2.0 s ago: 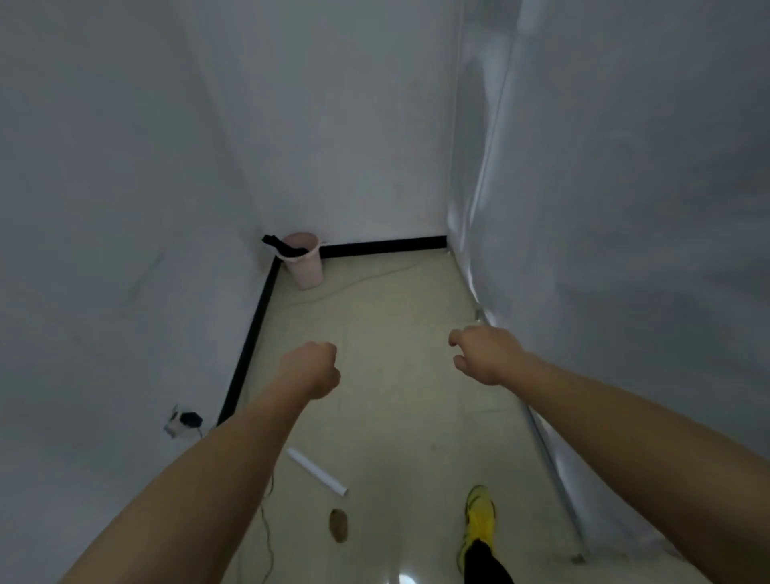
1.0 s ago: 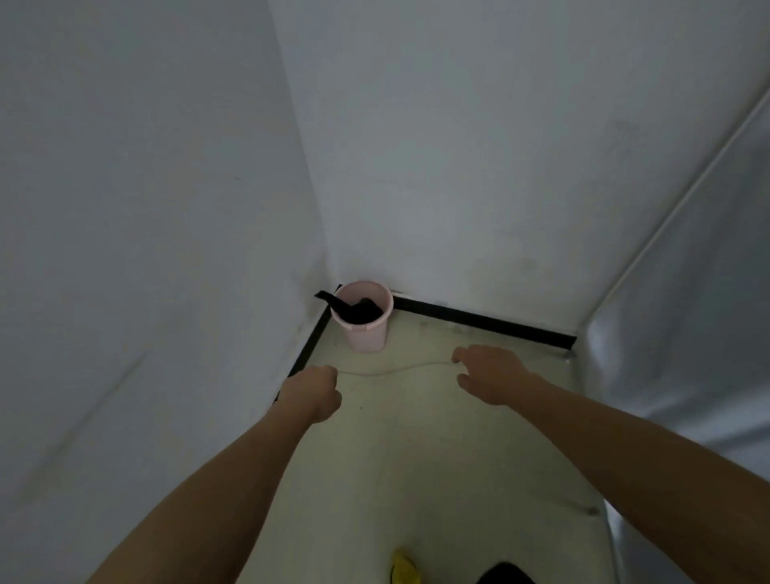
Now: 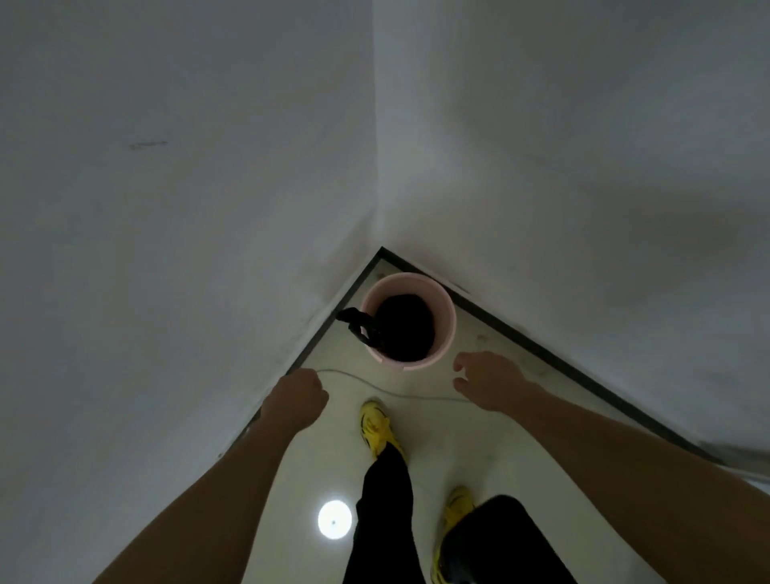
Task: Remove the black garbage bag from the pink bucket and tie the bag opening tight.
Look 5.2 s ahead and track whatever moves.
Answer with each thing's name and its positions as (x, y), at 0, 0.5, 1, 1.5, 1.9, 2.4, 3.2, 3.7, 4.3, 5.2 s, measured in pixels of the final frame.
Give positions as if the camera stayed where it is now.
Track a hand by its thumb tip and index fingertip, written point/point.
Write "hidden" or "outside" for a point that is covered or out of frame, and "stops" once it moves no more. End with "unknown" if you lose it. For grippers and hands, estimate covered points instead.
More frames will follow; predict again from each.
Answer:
black garbage bag: (402, 326) (395, 320) (393, 322) (403, 314) (409, 314) (422, 403) (413, 452) (397, 442) (405, 421) (408, 428)
left hand: (323, 387)/(318, 384) (361, 328)/(347, 321) (328, 331)/(333, 328) (346, 310)/(357, 300) (317, 302)/(321, 295) (310, 366)/(325, 373) (378, 425)/(389, 429) (383, 435)/(383, 403) (378, 429)/(384, 421) (415, 462)/(412, 432)
right hand: (455, 376)/(456, 365) (404, 324)/(400, 319) (387, 334)/(395, 334) (438, 290)/(440, 300) (464, 305)/(461, 317) (519, 433)/(504, 431) (466, 474)/(472, 474) (429, 451)/(435, 424) (445, 435)/(442, 428) (443, 427)/(442, 419)

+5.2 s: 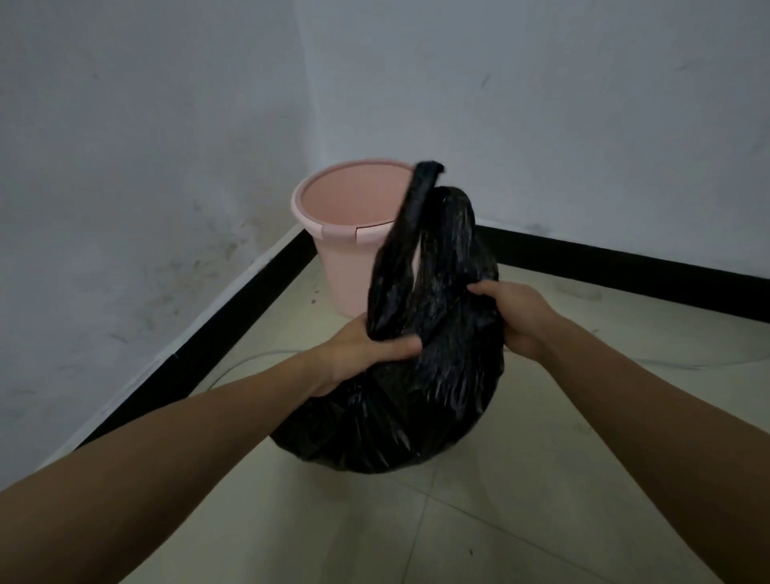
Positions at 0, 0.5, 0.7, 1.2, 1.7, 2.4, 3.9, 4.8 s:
black garbage bag: (409, 379) (414, 414) (397, 432) (384, 428) (355, 448) (379, 449) (402, 413) (412, 423)
left hand: (424, 347)/(409, 320) (390, 381)/(409, 377) (388, 374)/(402, 373) (405, 369)/(397, 381) (381, 394)/(365, 395) (398, 357)/(397, 387) (339, 352)/(330, 353) (372, 377)/(375, 379)
right hand: (465, 290)/(461, 293) (430, 282)/(418, 288) (447, 288)/(440, 287) (447, 341)/(437, 337) (419, 303)/(401, 332) (443, 340)/(439, 323) (529, 364)/(546, 383) (423, 324)/(414, 324)

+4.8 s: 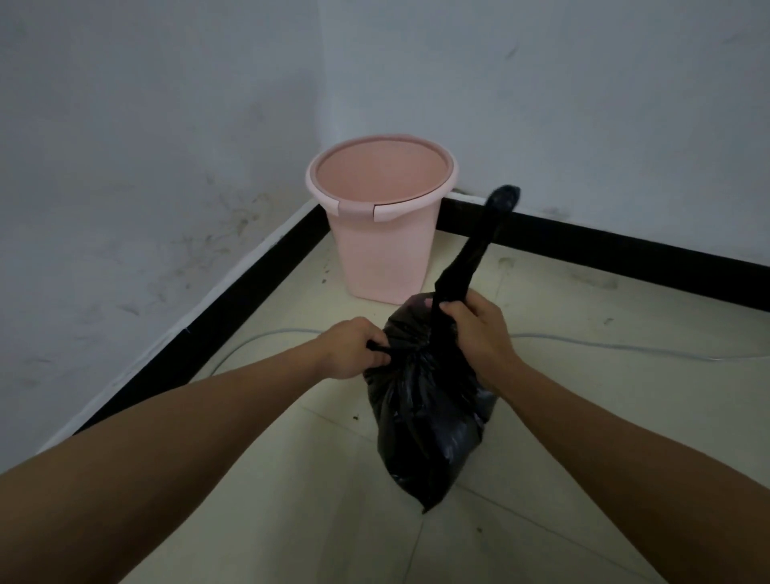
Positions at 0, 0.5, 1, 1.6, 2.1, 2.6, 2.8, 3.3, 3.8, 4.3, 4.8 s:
black garbage bag: (427, 403) (425, 432) (420, 444) (395, 419) (387, 419) (403, 428) (395, 437) (377, 465) (383, 464) (417, 431) (418, 427)
left hand: (388, 357)/(390, 359) (385, 310)/(380, 313) (370, 344)/(372, 342) (401, 388)/(406, 358) (378, 368)/(398, 358) (405, 374)/(423, 369) (386, 386)/(399, 377) (411, 412)/(420, 387) (405, 373)/(421, 374) (382, 355)/(392, 354) (381, 350)/(386, 356)
right hand: (442, 305)/(432, 305) (418, 366)/(426, 357) (416, 362)/(428, 377) (436, 318)/(423, 340) (420, 347)/(425, 349) (461, 329)/(466, 337) (446, 351)/(455, 350) (470, 332)/(470, 374) (469, 374)/(479, 411) (475, 356)/(473, 369) (451, 344)/(455, 352)

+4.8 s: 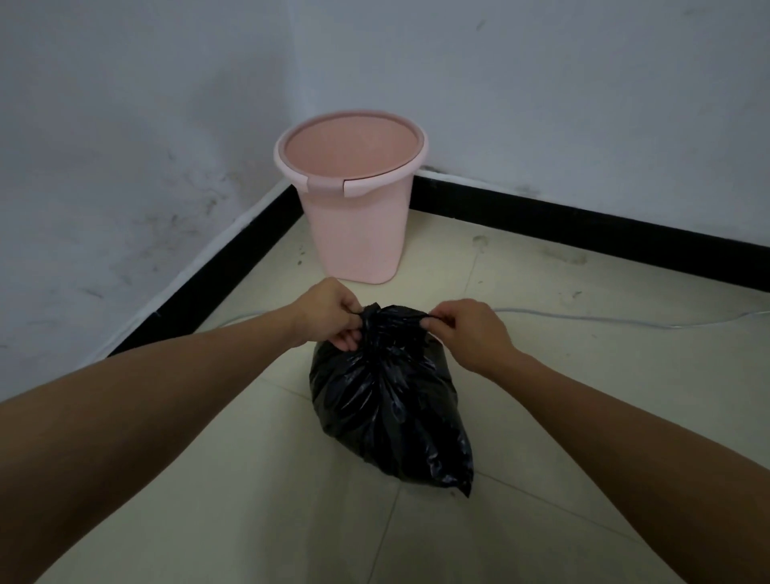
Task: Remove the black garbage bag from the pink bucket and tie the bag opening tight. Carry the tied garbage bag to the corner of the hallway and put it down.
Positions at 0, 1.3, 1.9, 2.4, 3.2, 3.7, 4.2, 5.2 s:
black garbage bag: (391, 397) (376, 391) (372, 313) hidden hidden hidden hidden hidden
left hand: (353, 324)/(358, 330) (308, 356)/(303, 349) (103, 339)/(107, 360) unknown
right hand: (422, 316)/(426, 324) (419, 351)/(437, 369) (388, 188)/(444, 151) unknown

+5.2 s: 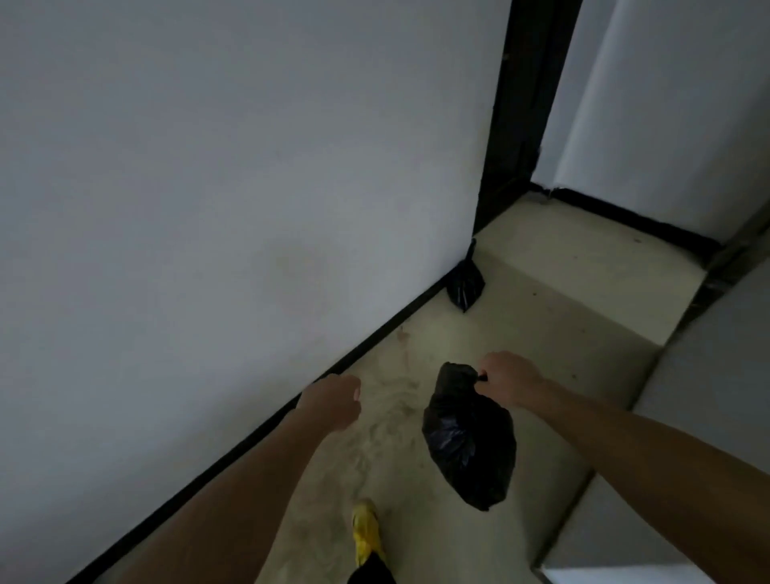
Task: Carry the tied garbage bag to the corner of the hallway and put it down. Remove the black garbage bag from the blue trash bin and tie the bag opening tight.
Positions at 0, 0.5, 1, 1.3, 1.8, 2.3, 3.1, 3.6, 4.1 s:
black garbage bag: (469, 436) (459, 294) (462, 242) (452, 248) (443, 278) (444, 290) (460, 304) (460, 304) hidden
left hand: (355, 398)/(354, 397) (392, 243)/(390, 246) (424, 221)/(423, 226) (422, 239)/(421, 243) (420, 265)/(420, 268) (424, 282)/(423, 284) (423, 234)/(421, 238) (343, 296)/(338, 302) (141, 571)/outside
right hand: (475, 385)/(490, 387) (474, 253)/(483, 254) (473, 225)/(478, 228) (463, 235)/(471, 236) (454, 263)/(455, 266) (456, 279)/(458, 274) (446, 223)/(451, 223) (363, 245)/(358, 253) (151, 427)/(138, 438)

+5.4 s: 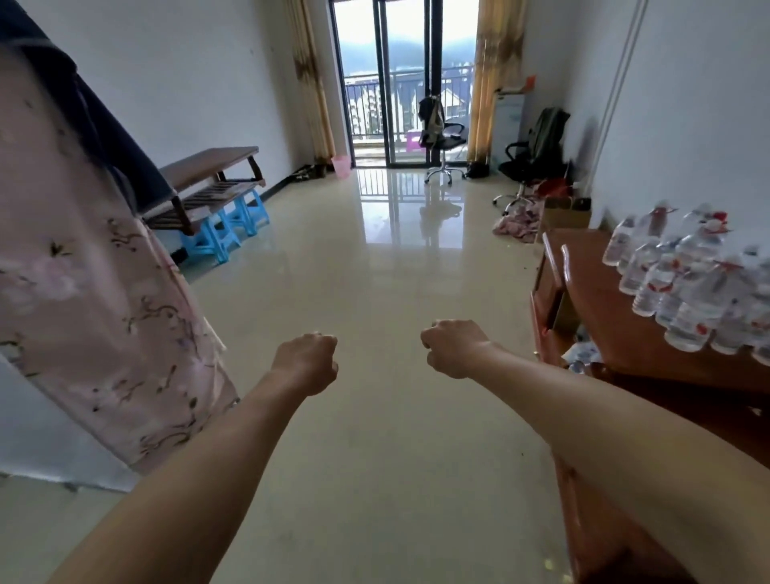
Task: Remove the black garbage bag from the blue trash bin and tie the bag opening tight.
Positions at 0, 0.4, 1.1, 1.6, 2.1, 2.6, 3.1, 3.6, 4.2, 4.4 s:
left hand: (332, 357)/(330, 352) (288, 278)/(287, 278) (254, 208)/(253, 211) (206, 199)/(206, 202) (164, 184)/(165, 186) (128, 184)/(128, 185) (84, 207)/(83, 209) (77, 231)/(79, 233) (88, 278)/(88, 281) (82, 283)/(86, 287)
right hand: (434, 347)/(430, 344) (360, 266)/(358, 267) (299, 199)/(297, 200) (243, 187)/(241, 190) (201, 177)/(200, 179) (157, 179)/(156, 182) (115, 198)/(115, 201) (103, 223)/(103, 226) (109, 280)/(103, 277) (110, 287)/(103, 284)

